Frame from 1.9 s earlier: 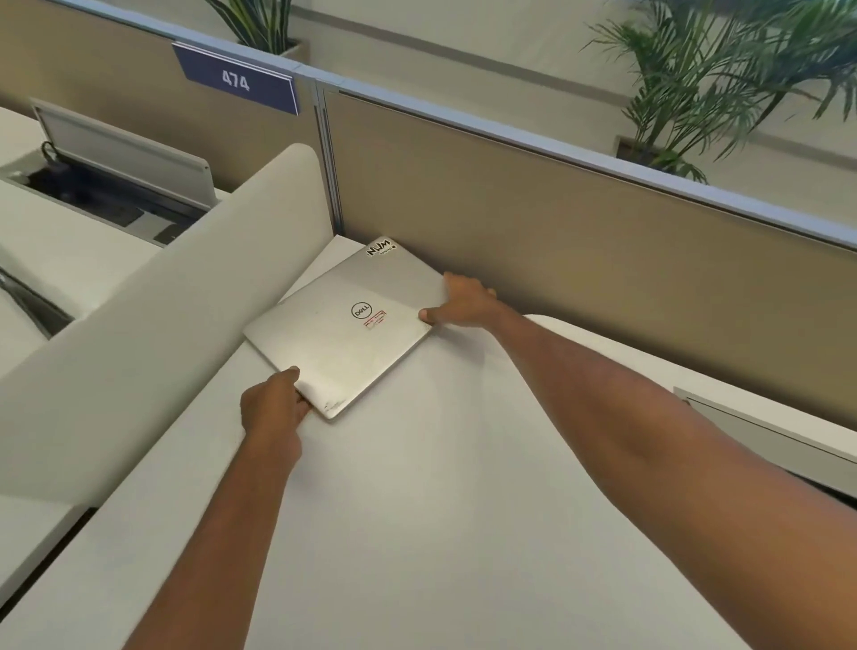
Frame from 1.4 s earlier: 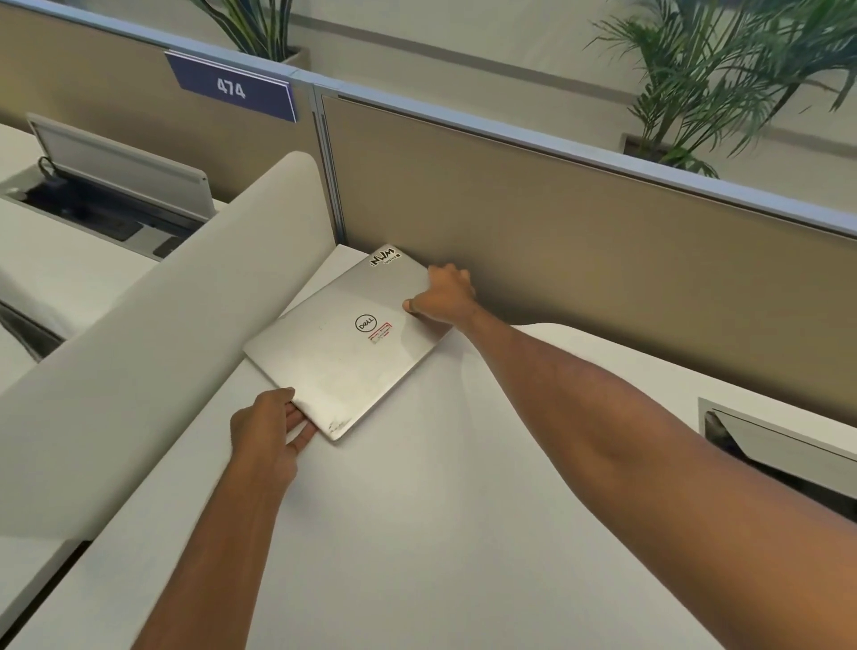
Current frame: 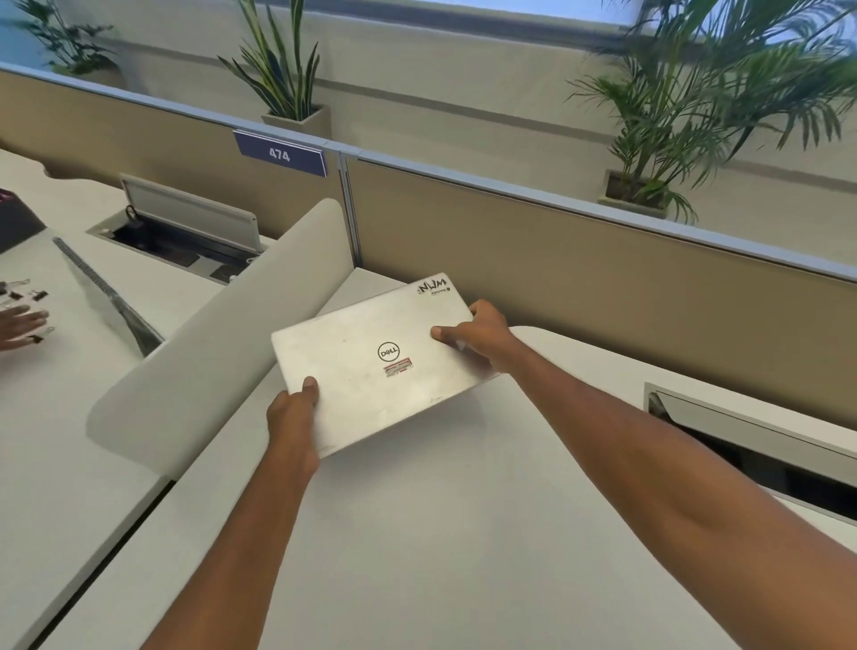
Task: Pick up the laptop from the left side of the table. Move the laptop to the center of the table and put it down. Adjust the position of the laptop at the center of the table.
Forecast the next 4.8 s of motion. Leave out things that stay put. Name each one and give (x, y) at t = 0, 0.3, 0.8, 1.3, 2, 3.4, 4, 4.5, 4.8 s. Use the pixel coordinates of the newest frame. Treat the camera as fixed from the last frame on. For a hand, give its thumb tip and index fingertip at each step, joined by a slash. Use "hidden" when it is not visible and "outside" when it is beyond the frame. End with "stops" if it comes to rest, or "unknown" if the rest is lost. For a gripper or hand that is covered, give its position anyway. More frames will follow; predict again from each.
silver Dell laptop: (383, 362) (403, 381) (479, 432) (640, 504) outside outside outside outside outside
left hand: (315, 381)/(320, 388) (327, 397)/(331, 408) (379, 437)/(380, 455) (512, 478)/(511, 492) (709, 592)/(684, 582) outside/(664, 649) outside outside/(727, 593) outside/(746, 596)
right hand: (432, 335)/(461, 321) (460, 345)/(492, 333) (551, 387)/(580, 374) (725, 470)/(730, 461) outside outside outside outside outside

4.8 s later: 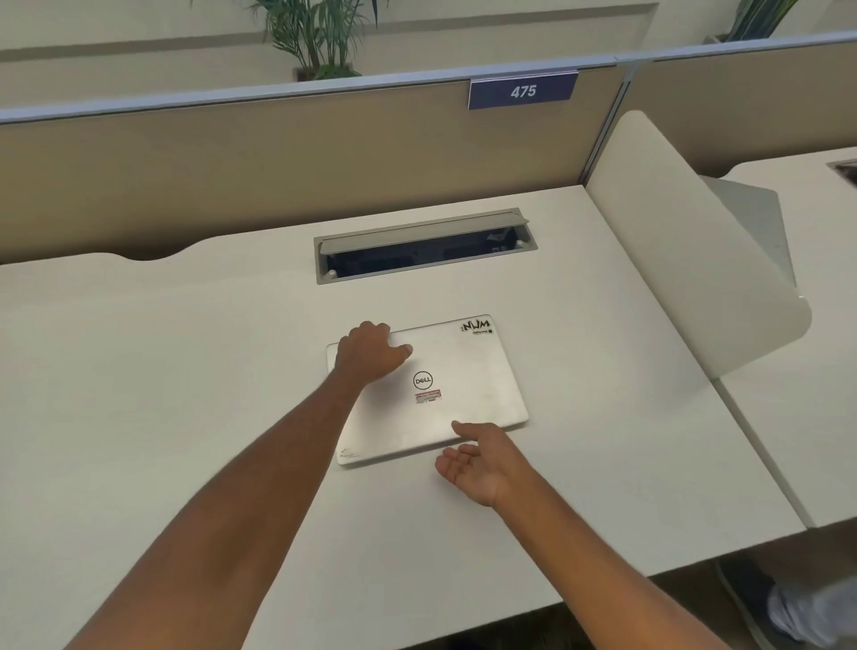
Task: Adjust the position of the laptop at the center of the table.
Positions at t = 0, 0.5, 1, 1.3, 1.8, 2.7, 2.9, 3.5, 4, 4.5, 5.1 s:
silver Dell laptop: (424, 389) (422, 388) (414, 396) (406, 403) (407, 408) (407, 412) (407, 412) (408, 408) (408, 411) (401, 419) (410, 411)
left hand: (407, 346)/(385, 337) (420, 344)/(398, 337) (388, 364)/(362, 366) (375, 379)/(347, 391) (370, 410)/(346, 426) (366, 438)/(345, 423) (369, 415)/(346, 383) (396, 353)/(388, 326) (395, 343)/(391, 327) (371, 335)/(361, 344) (329, 381)/(321, 395)
right hand: (447, 429)/(448, 446) (450, 426)/(449, 440) (464, 415)/(466, 420) (463, 408)/(464, 411) (465, 395)/(468, 398) (455, 400)/(458, 390) (419, 473)/(417, 471) (401, 495)/(394, 520) (410, 486)/(397, 522) (427, 491)/(423, 513) (486, 423)/(496, 455)

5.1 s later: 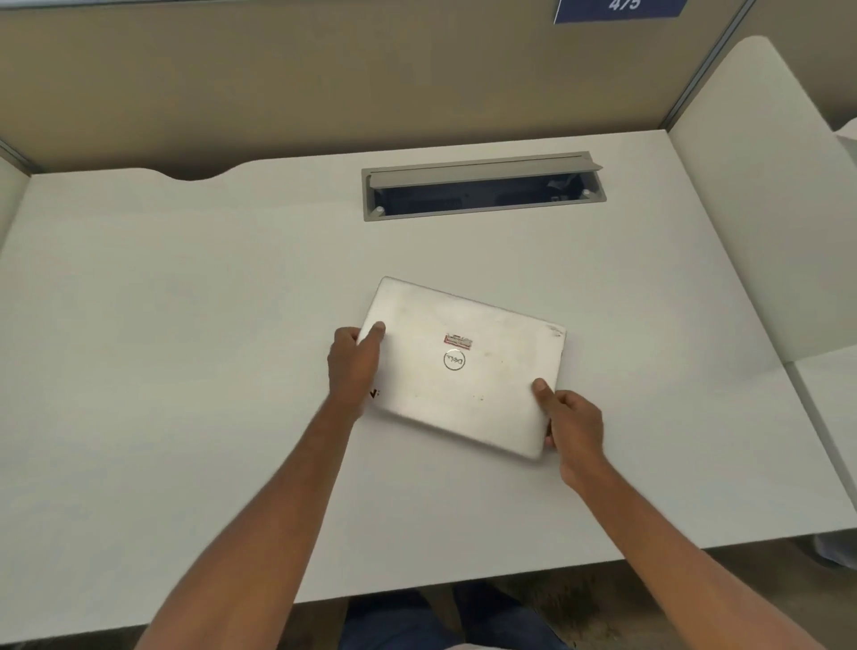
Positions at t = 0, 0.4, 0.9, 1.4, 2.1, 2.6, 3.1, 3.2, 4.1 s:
silver Dell laptop: (457, 363) (455, 355) (456, 351) (464, 348) (461, 332) stops
left hand: (377, 325)/(366, 338) (374, 361)/(363, 362) (377, 360)/(365, 361) (388, 369)/(381, 359) (387, 361)/(380, 345) (407, 385)/(381, 350) (411, 410)/(374, 353) stops
right hand: (535, 383)/(541, 417) (536, 348)/(554, 379) (532, 340)/(550, 367) (541, 333)/(563, 364) (539, 318)/(562, 346) (537, 332)/(562, 348) (526, 402)/(554, 336) stops

